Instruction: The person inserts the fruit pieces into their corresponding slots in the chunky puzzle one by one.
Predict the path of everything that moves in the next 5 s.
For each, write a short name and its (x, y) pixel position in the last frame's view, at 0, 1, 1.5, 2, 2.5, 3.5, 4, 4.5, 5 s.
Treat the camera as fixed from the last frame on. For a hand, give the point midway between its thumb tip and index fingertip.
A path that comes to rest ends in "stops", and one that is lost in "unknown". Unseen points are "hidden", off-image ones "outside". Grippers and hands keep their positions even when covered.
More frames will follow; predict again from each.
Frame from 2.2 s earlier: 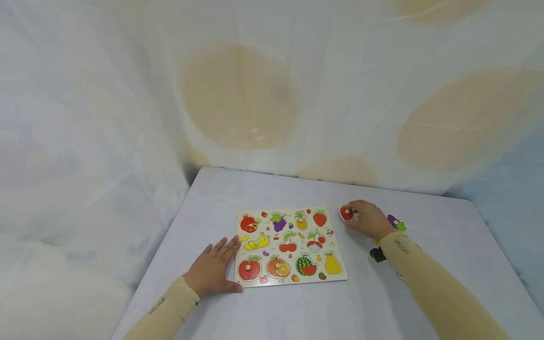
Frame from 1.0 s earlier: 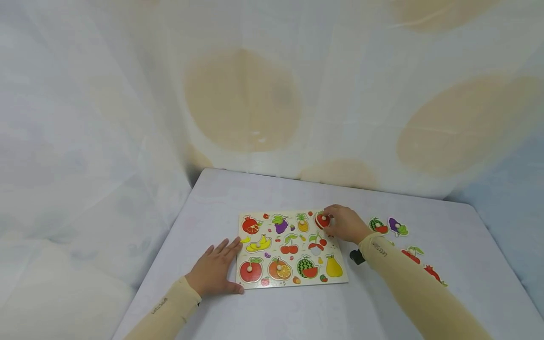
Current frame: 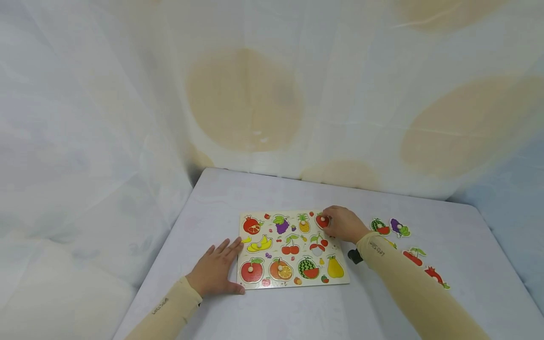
yellow pear puzzle piece: hidden hidden hidden hidden hidden (384, 243) (380, 243) (379, 244) (369, 244)
right hand: (325, 224) (325, 224) (326, 223) (347, 229) (361, 241) (385, 247) (380, 248) (379, 248) (368, 246)

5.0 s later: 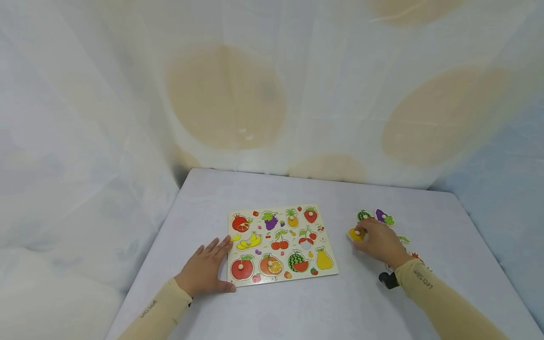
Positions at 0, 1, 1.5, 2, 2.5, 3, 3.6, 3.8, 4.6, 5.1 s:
yellow pear puzzle piece: (356, 235) (325, 258) stops
right hand: (355, 238) (326, 263) (324, 265) (323, 265) (332, 257) (355, 244) (366, 230) (368, 225) (365, 221) (365, 220)

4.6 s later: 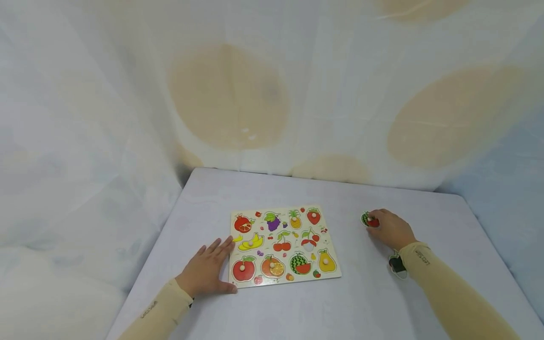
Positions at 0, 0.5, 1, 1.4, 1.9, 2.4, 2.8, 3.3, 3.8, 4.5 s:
watermelon puzzle piece: (371, 220) (370, 220) (369, 220) (368, 220) (362, 225) (341, 236) (316, 253) (301, 263) stops
right hand: (369, 223) (369, 222) (368, 222) (369, 223) (360, 229) (339, 241) (315, 259) (302, 267) (299, 266) (298, 266)

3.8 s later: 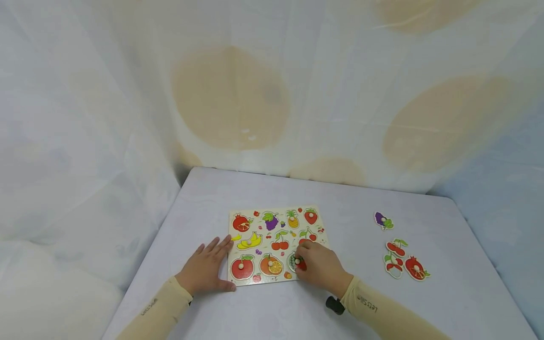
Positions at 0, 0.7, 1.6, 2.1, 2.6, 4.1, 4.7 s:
red cherries puzzle piece: (396, 247) (396, 247) (396, 247) (396, 247) (396, 246) (383, 237) (350, 235)
right hand: (297, 264) (296, 264) (314, 258) (371, 242) (394, 249) (381, 240) (349, 238)

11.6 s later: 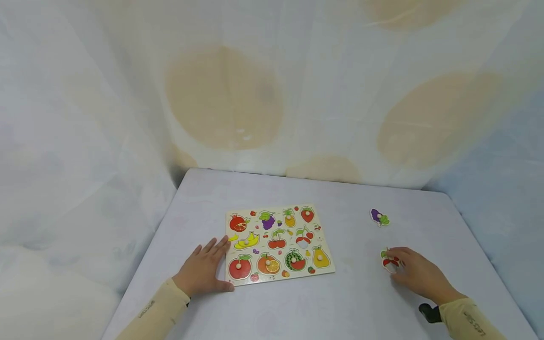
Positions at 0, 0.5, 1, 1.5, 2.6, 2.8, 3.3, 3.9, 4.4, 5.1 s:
red and white lychee puzzle piece: (390, 261) (391, 260) (390, 260) (390, 259) (333, 242) (320, 237) (303, 238) stops
right hand: (388, 266) (390, 265) (389, 265) (388, 265) (332, 245) (321, 242) (306, 241) stops

